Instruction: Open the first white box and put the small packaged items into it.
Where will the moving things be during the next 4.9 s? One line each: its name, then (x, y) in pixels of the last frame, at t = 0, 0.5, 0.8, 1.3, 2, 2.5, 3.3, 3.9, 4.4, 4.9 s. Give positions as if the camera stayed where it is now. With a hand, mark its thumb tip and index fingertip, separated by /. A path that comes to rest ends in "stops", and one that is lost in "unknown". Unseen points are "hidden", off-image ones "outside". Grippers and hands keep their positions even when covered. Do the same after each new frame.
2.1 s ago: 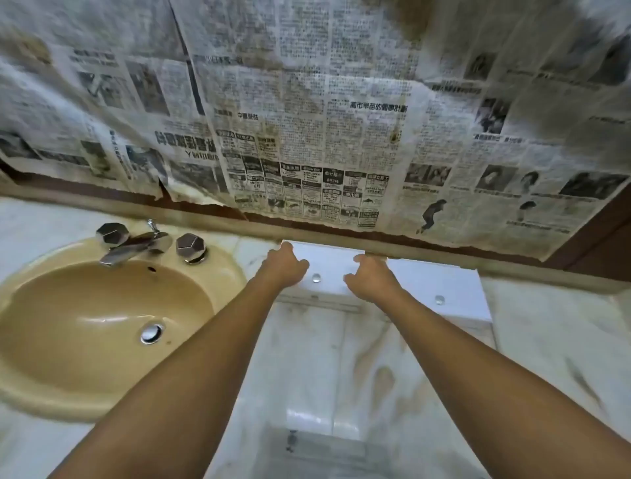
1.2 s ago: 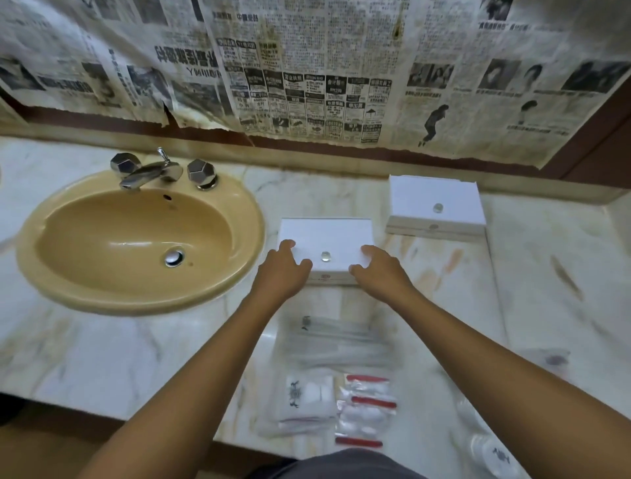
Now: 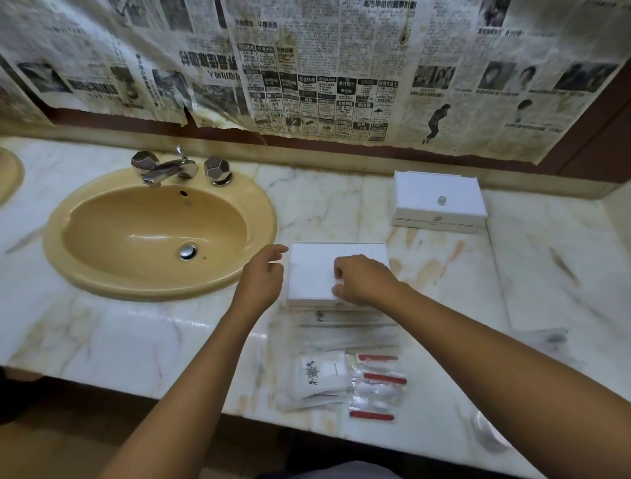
white lidded box: (333, 277) (338, 274) (337, 269) (340, 271) (338, 265) (339, 262) (340, 269) (341, 269) (341, 259) (340, 263)
white sachet with black logo: (323, 371) (323, 371) (323, 371) (314, 379) (312, 282) (303, 289) (315, 292) (315, 292) hidden hidden
clear sachet with white contents: hidden hidden hidden hidden (320, 375) (320, 375) (320, 375) (309, 378) (297, 288) (300, 292)
left hand: (271, 265)/(286, 248) (292, 245)/(301, 240) (295, 228)/(300, 240) (294, 228)/(297, 239) (294, 228)/(298, 236) (294, 228)/(299, 235) (292, 249)/(295, 236) (288, 255)/(291, 240) stops
right hand: (336, 285)/(342, 278) (340, 220)/(351, 224) (321, 213)/(320, 207) (326, 384)/(317, 355) (329, 274)/(322, 278) (317, 280)/(314, 279) (306, 326)/(303, 320) (324, 360)/(325, 367) (309, 277)/(315, 285) (318, 281)/(317, 282)

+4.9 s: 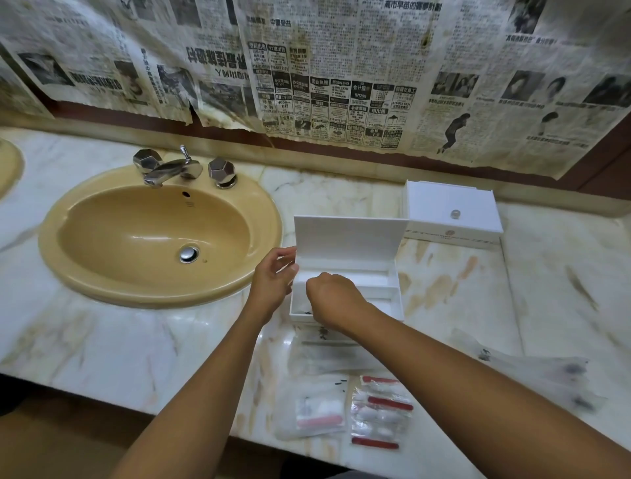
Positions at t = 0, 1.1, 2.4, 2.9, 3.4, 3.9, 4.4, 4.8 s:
clear sachet with white contents: (304, 307) (319, 301) hidden hidden hidden hidden hidden hidden
clear sachet with pink strip: (317, 411) (317, 411) (307, 303) (301, 301) (319, 301) (319, 301) hidden hidden
clear sachet with white cotton: hidden hidden (316, 410) (316, 410) (316, 410) (301, 413) (309, 334) (310, 302)
right hand: (323, 296)/(322, 299) (297, 374)/(298, 355) (332, 297)/(330, 302) (311, 303)/(322, 306) (289, 323)/(303, 316) (308, 419)/(301, 386) (312, 318)/(311, 324) (336, 298)/(331, 306)

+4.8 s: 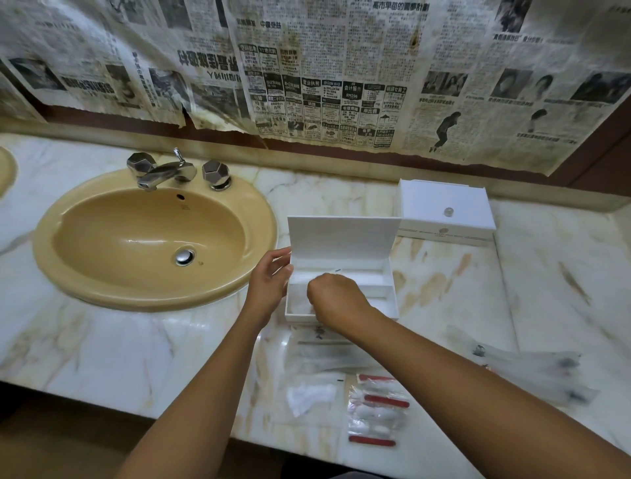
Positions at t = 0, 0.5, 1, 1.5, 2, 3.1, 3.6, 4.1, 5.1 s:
clear sachet with white cotton pad: (313, 397) (313, 397) (313, 397) (299, 400) (293, 312) (308, 297) (312, 301) (312, 301) hidden
frosted toiletry packet: hidden hidden hidden hidden hidden (318, 360) (318, 360) (319, 361) (303, 303)
right hand: (331, 297)/(326, 305) (309, 298)/(312, 304) (291, 312)/(298, 297) (312, 407)/(307, 379) (306, 318)/(307, 317) (276, 315)/(304, 327) (323, 313)/(317, 302) (345, 359)/(333, 347) (285, 329)/(313, 299)

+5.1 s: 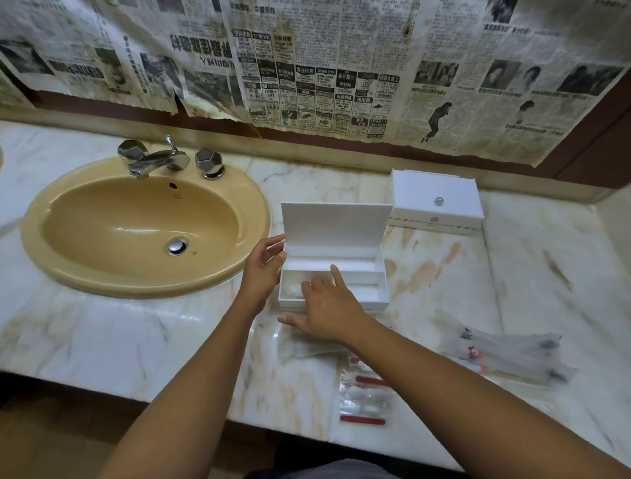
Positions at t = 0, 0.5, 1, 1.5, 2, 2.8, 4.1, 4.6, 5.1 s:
long frosted toiletry packet: hidden (310, 340) (304, 333) (313, 246) (306, 261) (332, 261) hidden hidden hidden
long frosted packet with logo: (329, 314) (329, 314) (329, 314) (329, 314) (329, 314) (311, 319) (319, 239) (309, 262) (319, 255)
right hand: (279, 313)/(306, 285) (338, 346)/(332, 339) (342, 330)/(332, 334) (347, 247)/(341, 256) (326, 263)/(329, 275) (311, 305)/(315, 306) (333, 240)/(336, 251) (322, 258)/(328, 263) (284, 256)/(295, 272)

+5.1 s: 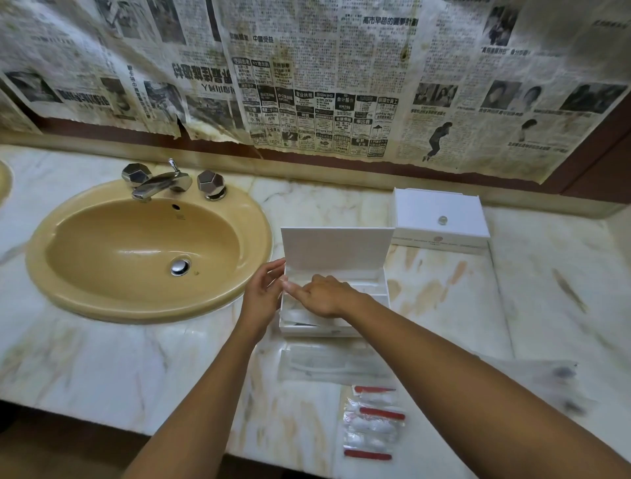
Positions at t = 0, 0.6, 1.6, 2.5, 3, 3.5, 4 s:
long frosted packet with logo: (320, 279) (331, 288) hidden hidden hidden hidden hidden
long frosted toothbrush packet: (330, 359) (314, 374) (314, 275) (307, 282) (311, 283) (333, 287) (333, 287)
right hand: (284, 282)/(297, 295) (320, 358)/(320, 343) (329, 291)/(326, 289) (303, 278)/(323, 286) (294, 293)/(306, 283) (330, 372)/(327, 348) (342, 353)/(339, 360)

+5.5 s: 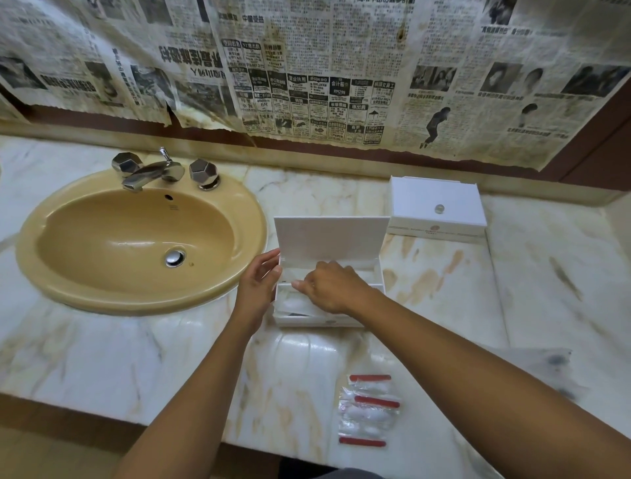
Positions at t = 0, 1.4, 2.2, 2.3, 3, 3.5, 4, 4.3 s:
long frosted toothbrush packet: (315, 274) (329, 284) stops
clear packet with red nail file: (373, 406) (339, 368) (334, 361) (335, 361) (345, 303) (342, 307) (355, 310) (355, 310)
clear packet with red nail file: (369, 382) (339, 358) stops
clear packet with red nail file: (363, 432) (335, 387) stops
right hand: (294, 280)/(309, 289) (337, 362)/(328, 335) (347, 352)/(339, 345) (348, 349)/(340, 344) (343, 293)/(350, 297) (362, 306)/(348, 305) (343, 340)/(335, 341) (351, 348)/(339, 335)

